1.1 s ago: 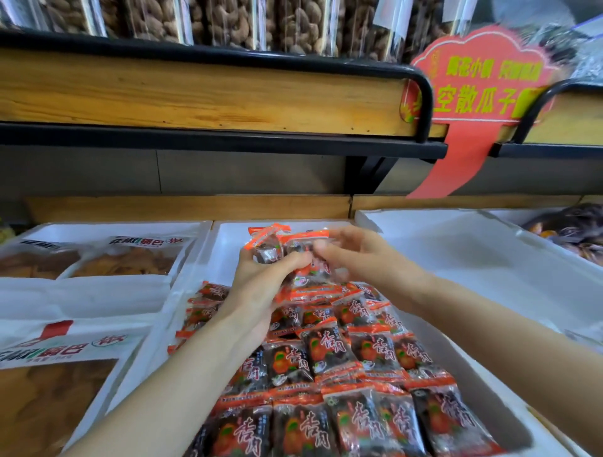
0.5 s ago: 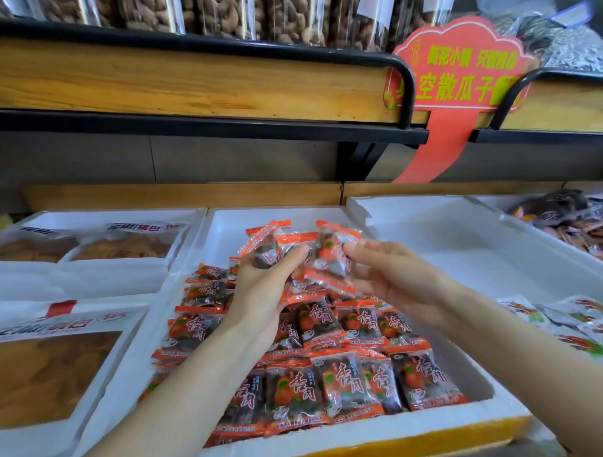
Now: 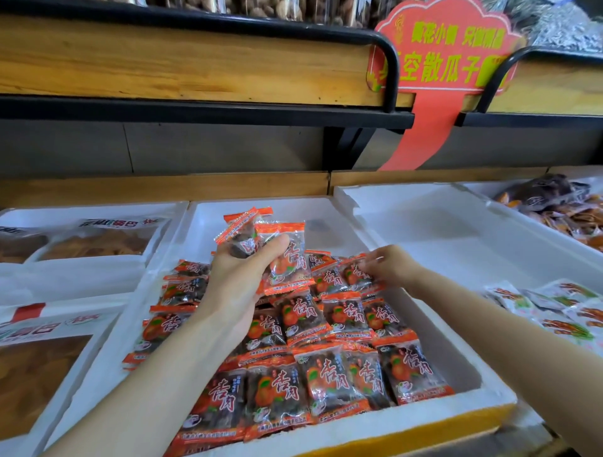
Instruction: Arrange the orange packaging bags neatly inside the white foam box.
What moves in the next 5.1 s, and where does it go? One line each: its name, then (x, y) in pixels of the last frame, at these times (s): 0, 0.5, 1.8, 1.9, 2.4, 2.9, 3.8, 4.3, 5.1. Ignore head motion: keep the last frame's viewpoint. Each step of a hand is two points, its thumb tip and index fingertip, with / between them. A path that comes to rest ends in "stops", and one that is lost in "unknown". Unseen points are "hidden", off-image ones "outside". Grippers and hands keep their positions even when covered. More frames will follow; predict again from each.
bunch of orange snack packets: (249, 237) (241, 232) (277, 257) (279, 257) (295, 266) (299, 267) (312, 292) (303, 282) (319, 306)
orange snack packet: (285, 256) (279, 251) (383, 269) (383, 287) (376, 309) hidden hidden (380, 313) (380, 313)
orange snack packet: hidden hidden hidden hidden hidden hidden (344, 315) (411, 339) (416, 370)
left hand: (293, 226)/(271, 229) (279, 230)/(269, 225) (305, 248)/(308, 242) (306, 249)/(311, 243) (322, 259)/(329, 256) (336, 258)/(324, 264) (353, 286)/(323, 274) (327, 269)/(318, 259) (349, 311)/(348, 292)
right hand: (359, 265)/(362, 270) (355, 265)/(364, 253) (383, 269)/(386, 271) (383, 285)/(390, 281) (376, 301)/(385, 287) (311, 290)/(315, 262) (340, 288)/(327, 309) (410, 317)/(425, 339) (350, 322)/(339, 309)

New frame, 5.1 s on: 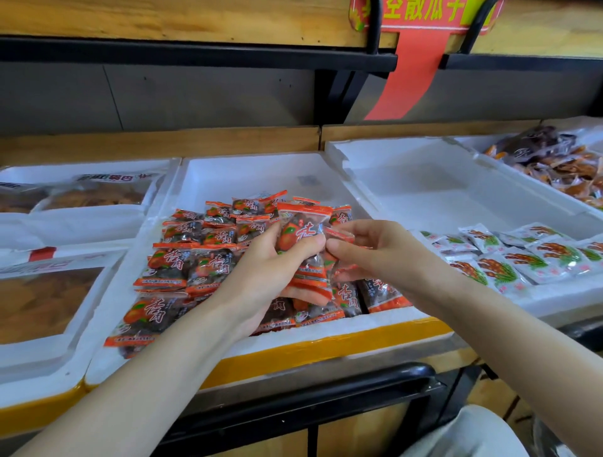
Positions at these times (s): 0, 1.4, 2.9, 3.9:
bunch of orange snack packets: (301, 237) (237, 253) (291, 248) (293, 257)
orange snack packet: (332, 250) (349, 291) stops
orange snack packet: hidden (249, 252) (323, 237) (328, 251)
left hand: (325, 234)/(325, 220) (246, 245)/(247, 228) (305, 265)/(298, 223) (249, 195)/(254, 182)
right hand: (326, 244)/(317, 236) (326, 265)/(330, 262) (321, 218)/(319, 220) (279, 200)/(271, 175)

